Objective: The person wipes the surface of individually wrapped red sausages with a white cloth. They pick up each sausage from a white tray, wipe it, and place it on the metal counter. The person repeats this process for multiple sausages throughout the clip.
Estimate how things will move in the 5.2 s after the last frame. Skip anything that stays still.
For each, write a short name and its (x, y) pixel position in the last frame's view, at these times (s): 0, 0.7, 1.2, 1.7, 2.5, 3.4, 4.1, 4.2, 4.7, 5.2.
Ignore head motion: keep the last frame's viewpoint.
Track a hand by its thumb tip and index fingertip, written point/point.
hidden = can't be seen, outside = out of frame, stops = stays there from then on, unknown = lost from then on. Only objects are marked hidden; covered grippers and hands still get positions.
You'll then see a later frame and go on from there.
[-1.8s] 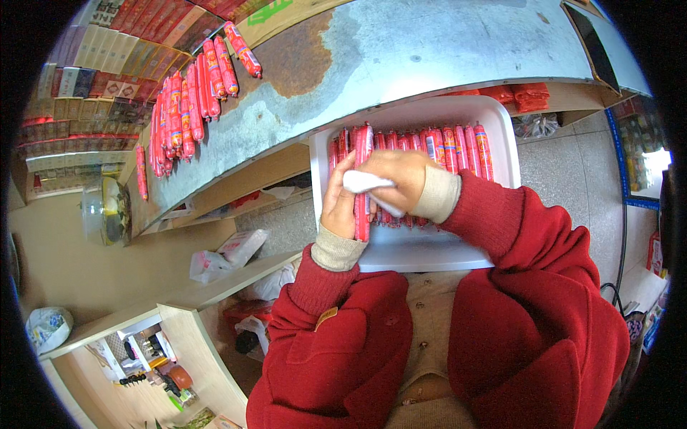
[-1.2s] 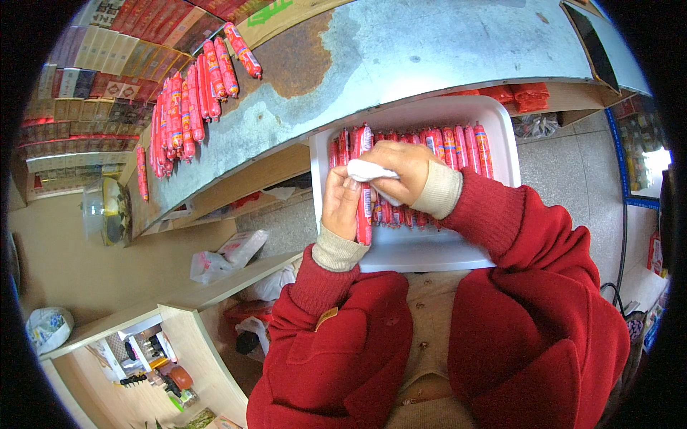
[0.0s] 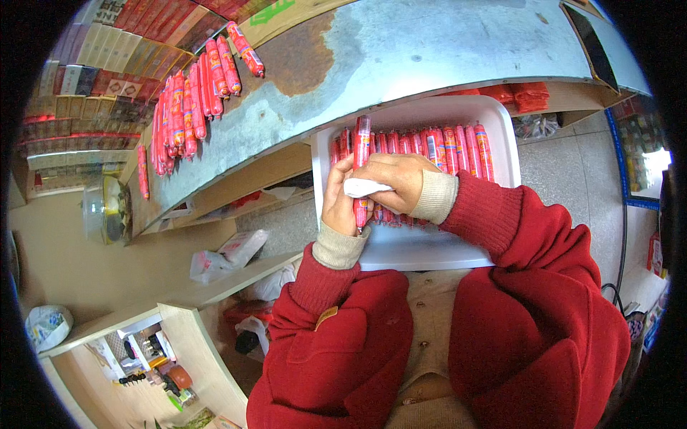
white cloth: (364, 188) (369, 170) (371, 171) (367, 176) (384, 135) (364, 192) (368, 174) (375, 154) (365, 184) (366, 181)
right hand: (370, 197)/(352, 184) (374, 180)/(358, 166) (374, 181)/(359, 167) (371, 185)/(356, 171) (381, 149)/(372, 131) (371, 202)/(353, 189) (374, 185)/(356, 171) (377, 164)/(362, 148) (372, 194)/(355, 180) (370, 192)/(355, 177)

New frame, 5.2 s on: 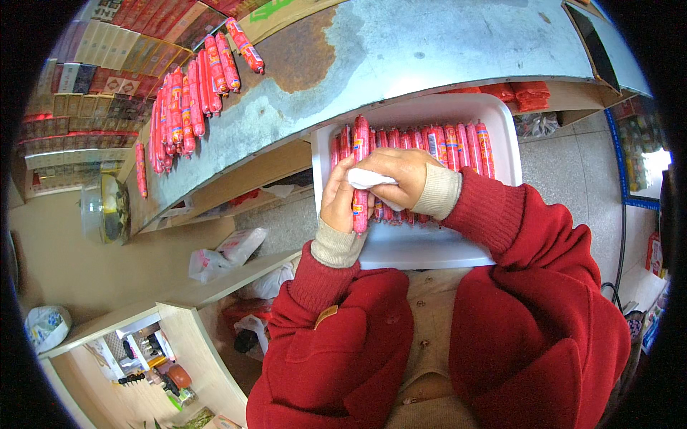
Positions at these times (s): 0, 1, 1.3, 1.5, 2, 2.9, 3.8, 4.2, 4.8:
white cloth: (367, 179) (380, 144) (365, 181) (385, 133) (379, 143) (361, 211) (360, 227) (386, 137) (362, 218)
left hand: (344, 172)/(354, 156) (356, 175)/(364, 156) (343, 171)/(348, 150) (361, 178)/(363, 153) (356, 174)/(361, 154) (337, 168)/(343, 151) (341, 169)/(353, 155) (355, 174)/(368, 159) (342, 169)/(349, 146)
right hand: (371, 190)/(356, 175) (377, 154)/(368, 139) (372, 193)/(356, 176) (381, 143)/(374, 129) (378, 154)/(369, 138) (368, 221)/(356, 204) (369, 235)/(356, 219) (383, 149)/(379, 133) (370, 227)/(357, 211)

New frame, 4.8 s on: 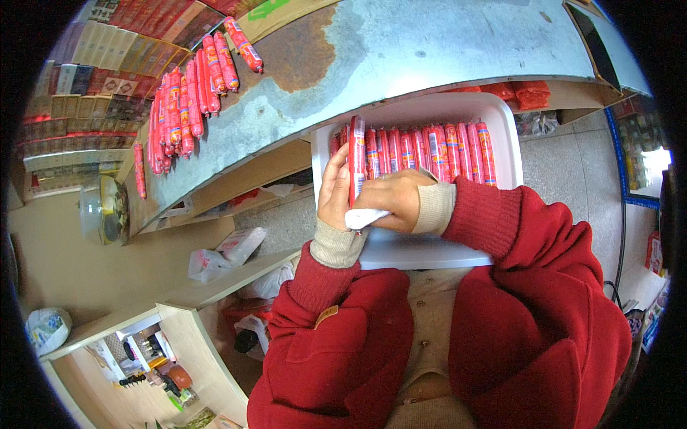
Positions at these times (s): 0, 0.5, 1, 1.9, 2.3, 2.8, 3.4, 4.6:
white cloth: (363, 218) (380, 151) (372, 168) (389, 128) (357, 227) (372, 163) (388, 131) (361, 198)
red wrapped sausage: (356, 172) (366, 179) (365, 180) (369, 182) (353, 172) (363, 179) (367, 183) (353, 176)
left hand: (342, 169)/(349, 146) (354, 175)/(360, 150) (349, 178)/(365, 151) (358, 176)/(366, 156) (342, 169)/(348, 152) (351, 174)/(362, 155) (355, 175)/(364, 156) (333, 165)/(339, 145)
right hand: (371, 227)/(358, 211) (376, 164)/(370, 143) (373, 179)/(362, 159) (384, 139)/(381, 126) (366, 233)/(352, 215) (372, 177)/(366, 163) (383, 143)/(380, 128) (366, 210)/(357, 193)

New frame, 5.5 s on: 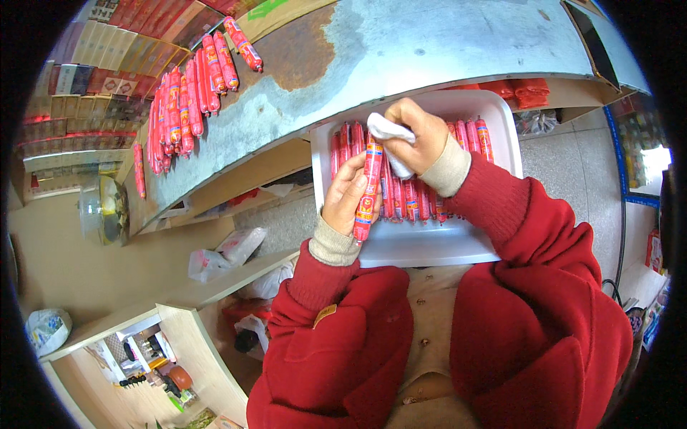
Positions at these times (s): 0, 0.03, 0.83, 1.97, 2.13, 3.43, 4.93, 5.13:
white cloth: (388, 131) (385, 137) (377, 134) (359, 186) (377, 130) (357, 210) (376, 132) (370, 143)
red wrapped sausage: (369, 181) (368, 182) (365, 179) (358, 171) (364, 180) (354, 172) (358, 158) (359, 161)
left hand: (356, 176)/(365, 154) (356, 175)/(364, 154) (350, 172)/(362, 155) (344, 168)/(352, 147) (351, 170)/(357, 149) (339, 165)/(346, 147) (376, 185)/(374, 162) (372, 182)/(369, 161)
right hand: (379, 146)/(381, 133) (378, 151)/(381, 137) (384, 147)/(376, 132) (368, 194)/(355, 177) (383, 144)/(376, 130) (369, 213)/(353, 199) (385, 142)/(379, 132) (379, 152)/(375, 141)

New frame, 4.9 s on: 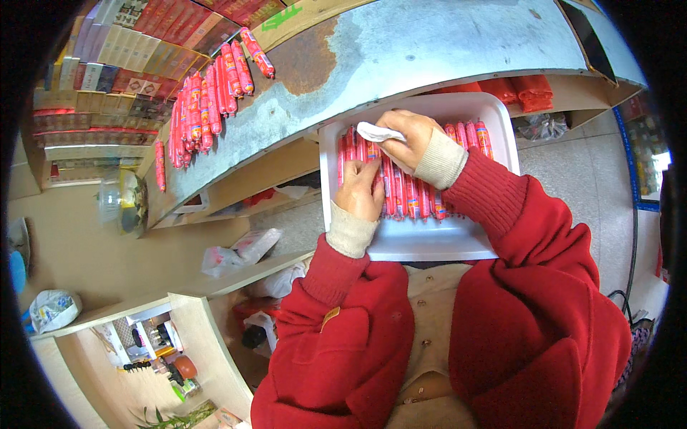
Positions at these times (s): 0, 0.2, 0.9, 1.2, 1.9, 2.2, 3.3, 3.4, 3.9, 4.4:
white cloth: (378, 133) (372, 143) (359, 179) (359, 174) (379, 141) (409, 126) (359, 149) (356, 145) (388, 130) (352, 187)
red wrapped sausage: (258, 54) (258, 54) (254, 48) (249, 49) (389, 162) (375, 163) (351, 197) (344, 193) (356, 173) (355, 166)
left hand: (380, 184)/(378, 162) (377, 181)/(373, 162) (267, 63)/(245, 51) (252, 58)/(232, 52) (375, 208)/(384, 175) (370, 185)/(374, 172) (349, 216)/(359, 203) (343, 215)/(352, 201) (349, 190)/(363, 178) (353, 186)/(367, 182)
right hand: (386, 143)/(381, 133) (380, 152)/(377, 142) (374, 182)/(366, 174) (375, 179)/(366, 169) (392, 146)/(392, 141) (405, 124)/(404, 121) (364, 153)/(366, 146) (362, 150)/(364, 142) (386, 130)/(379, 122) (368, 184)/(353, 173)

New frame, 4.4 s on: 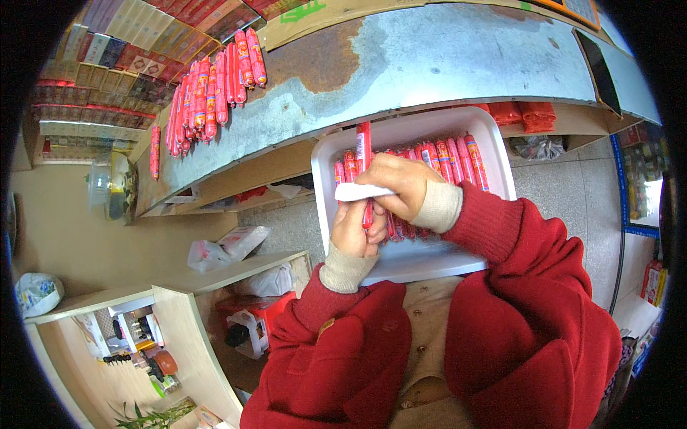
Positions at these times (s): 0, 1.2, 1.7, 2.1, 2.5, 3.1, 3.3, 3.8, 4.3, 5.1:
white cloth: (360, 192) (376, 182) (375, 195) (378, 168) (409, 128) (387, 143) (378, 167) (407, 138) (392, 148) (386, 147)
red wrapped sausage: (364, 172) (382, 184) (382, 187) (382, 182) (389, 184) (380, 185) (375, 179) (388, 186) (384, 185) (383, 181)
left hand: (360, 191)/(374, 188) (376, 190)/(384, 191) (366, 186)/(381, 179) (364, 183)/(384, 184) (369, 185)/(389, 178) (363, 186)/(385, 191) (363, 184)/(382, 179) (372, 187)/(383, 174) stops
right hand: (376, 191)/(362, 178) (390, 189)/(378, 179) (382, 194)/(373, 187) (388, 177)/(380, 167) (402, 134)/(397, 129) (393, 155)/(388, 145) (389, 181)/(380, 168) (402, 143)/(398, 133) (395, 157)/(388, 145) (391, 160)/(386, 148)

